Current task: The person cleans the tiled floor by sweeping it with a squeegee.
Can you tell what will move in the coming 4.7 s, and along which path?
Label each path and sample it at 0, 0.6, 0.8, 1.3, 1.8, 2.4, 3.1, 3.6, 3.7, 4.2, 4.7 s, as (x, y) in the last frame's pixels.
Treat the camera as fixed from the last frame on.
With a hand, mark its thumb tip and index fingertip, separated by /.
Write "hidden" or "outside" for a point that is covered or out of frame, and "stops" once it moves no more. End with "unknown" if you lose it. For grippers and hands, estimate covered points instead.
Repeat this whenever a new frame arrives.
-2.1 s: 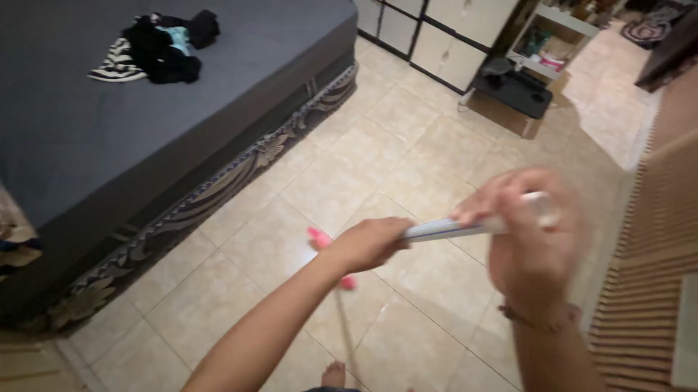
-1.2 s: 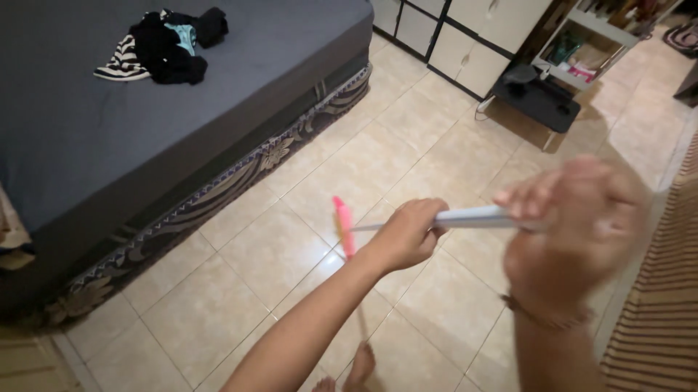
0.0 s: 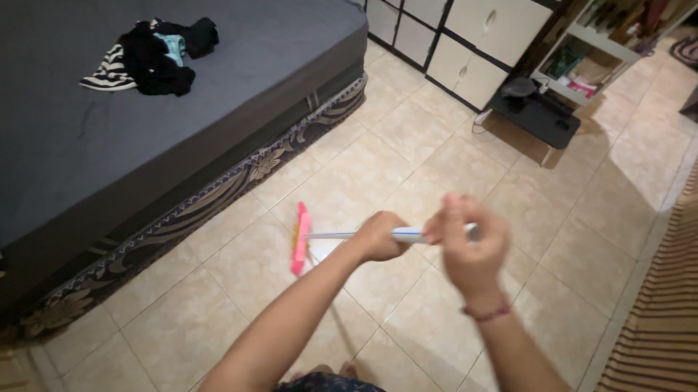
pink-headed squeegee broom with long grey handle: (399, 234) (417, 190) (365, 179) (316, 139) (281, 149) (312, 108) (372, 122) (392, 120) (388, 130) (409, 112) (352, 81)
left hand: (408, 240)/(401, 246) (441, 207)/(429, 212) (386, 196)/(379, 199) (355, 160)/(360, 158) (295, 166)/(294, 168) (352, 136)/(364, 127) (401, 140)/(408, 134) (406, 145)/(401, 149) (396, 157)/(394, 160) (444, 130)/(455, 116) (362, 108)/(361, 110)
right hand: (450, 197)/(439, 228) (450, 144)/(447, 169) (391, 127)/(385, 164) (299, 103)/(298, 118) (281, 121)/(274, 139) (283, 64)/(289, 84) (357, 68)/(361, 91) (423, 61)/(414, 80) (419, 71)/(414, 100) (402, 64)/(408, 84) (371, 36)/(365, 55)

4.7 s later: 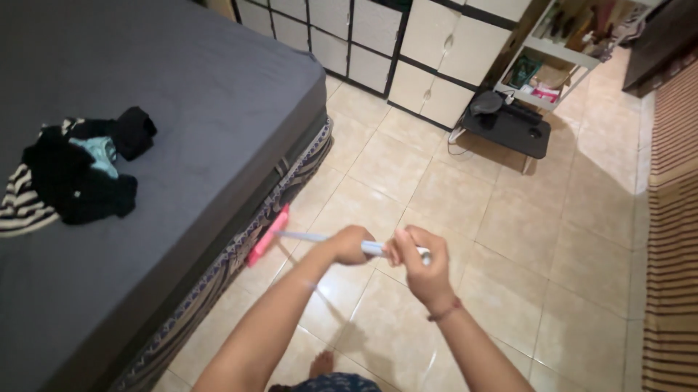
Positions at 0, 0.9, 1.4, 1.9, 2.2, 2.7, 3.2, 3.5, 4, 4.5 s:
pink-headed squeegee broom with long grey handle: (369, 248) (386, 227) (388, 260) (479, 312) (556, 344) (523, 367) (497, 305) (374, 239) (353, 199) (338, 159)
left hand: (379, 255)/(376, 256) (409, 242)/(414, 235) (393, 266)/(395, 266) (489, 314)/(491, 313) (535, 332)/(531, 330) (510, 357)/(513, 358) (495, 303)/(497, 295) (385, 252)/(372, 241) (372, 216)/(368, 214) (353, 179)/(349, 177)
right hand: (399, 224)/(396, 249) (375, 211)/(382, 229) (429, 241)/(426, 273) (457, 342)/(481, 350) outside/(695, 389) (615, 375)/outside (590, 313)/(568, 329) (420, 206)/(407, 229) (347, 145)/(345, 174) (352, 118)/(351, 130)

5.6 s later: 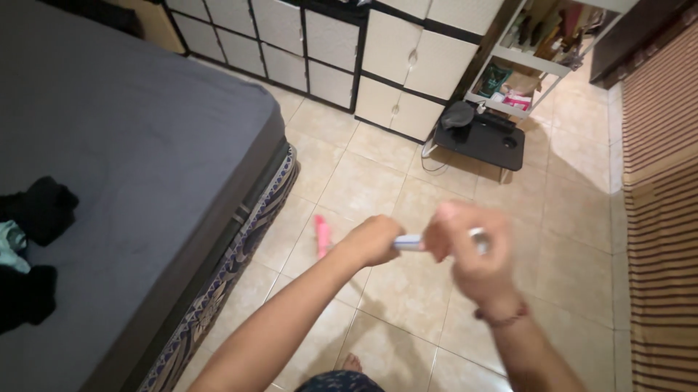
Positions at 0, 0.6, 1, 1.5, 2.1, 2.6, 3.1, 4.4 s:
pink-headed squeegee broom with long grey handle: (400, 243) (436, 261) (418, 291) (451, 385) outside outside outside outside
left hand: (400, 255)/(400, 245) (449, 269)/(450, 264) (419, 308)/(421, 295) (444, 386)/(451, 371) outside outside outside outside
right hand: (446, 209)/(443, 248) (433, 263)/(442, 278) (469, 256)/(446, 284) outside outside unknown

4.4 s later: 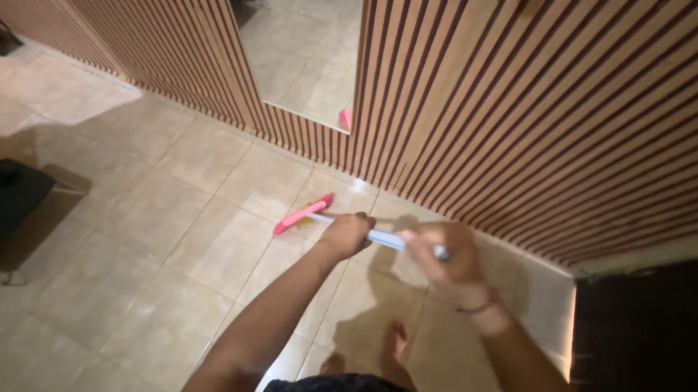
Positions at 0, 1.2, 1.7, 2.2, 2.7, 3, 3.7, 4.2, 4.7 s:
pink-headed squeegee broom with long grey handle: (376, 236) (478, 129) (447, 110) (388, 71) (344, 78) (336, 83) (326, 4) outside (308, 39)
left hand: (372, 238)/(372, 230) (455, 150)/(454, 141) (434, 139)/(436, 128) (382, 104)/(379, 96) (343, 107)/(343, 98) (331, 111)/(331, 106) (328, 21)/(318, 12) outside (304, 50)/(297, 42)
right hand: (418, 231)/(425, 254) (557, 87)/(553, 100) (494, 45)/(505, 61) outside/(430, 15) (351, 42)/(365, 49) (352, 63)/(364, 61) outside outside (302, 2)/(311, 10)

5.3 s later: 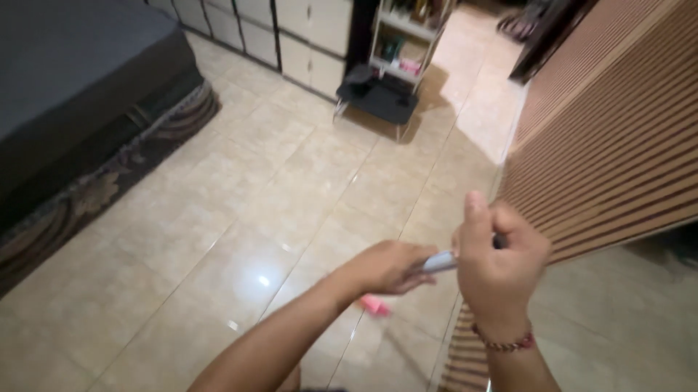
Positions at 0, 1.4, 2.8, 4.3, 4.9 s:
pink-headed squeegee broom with long grey handle: (432, 264) (254, 186) (315, 182) (181, 97) (179, 118)
left hand: (431, 277)/(434, 258) (283, 200)/(289, 189) (343, 189)/(347, 184) (220, 130)/(220, 115) (213, 142)/(212, 139)
right hand: (470, 199)/(467, 241) (224, 144)/(231, 169) (283, 158)/(297, 168) (138, 26)/(141, 40) (136, 61)/(143, 82)

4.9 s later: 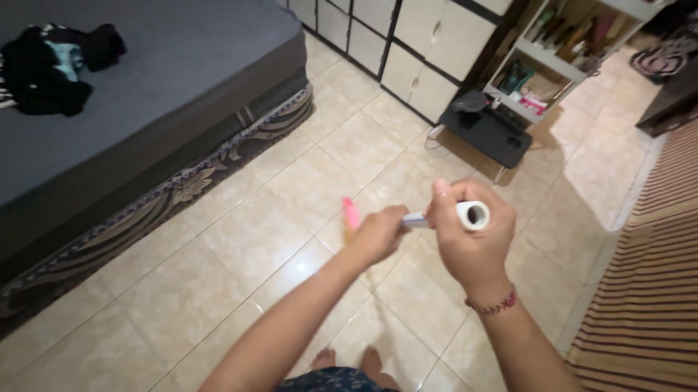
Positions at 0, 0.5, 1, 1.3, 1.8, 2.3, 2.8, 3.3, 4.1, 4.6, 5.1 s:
pink-headed squeegee broom with long grey handle: (410, 220) (525, 227) (477, 229) (511, 235) (405, 151) (384, 141) (331, 92) (354, 104) (383, 92) (455, 67) (449, 94)
left hand: (406, 227)/(404, 222) (502, 240)/(502, 223) (454, 240)/(451, 233) (499, 244)/(500, 228) (390, 166)/(394, 155) (387, 164)/(390, 159) (335, 122)/(342, 115) (365, 133)/(363, 130) (379, 113)/(376, 112) (457, 91)/(454, 89) (437, 123)/(437, 120)
right hand: (440, 189)/(438, 213) (624, 175)/(618, 196) (572, 190)/(566, 210) (546, 196)/(549, 211) (451, 118)/(456, 128) (392, 80)/(393, 104) (352, 31)/(354, 48) (353, 35)/(353, 57) (396, 60)/(395, 75) (461, 7)/(463, 25) (484, 35)/(475, 60)

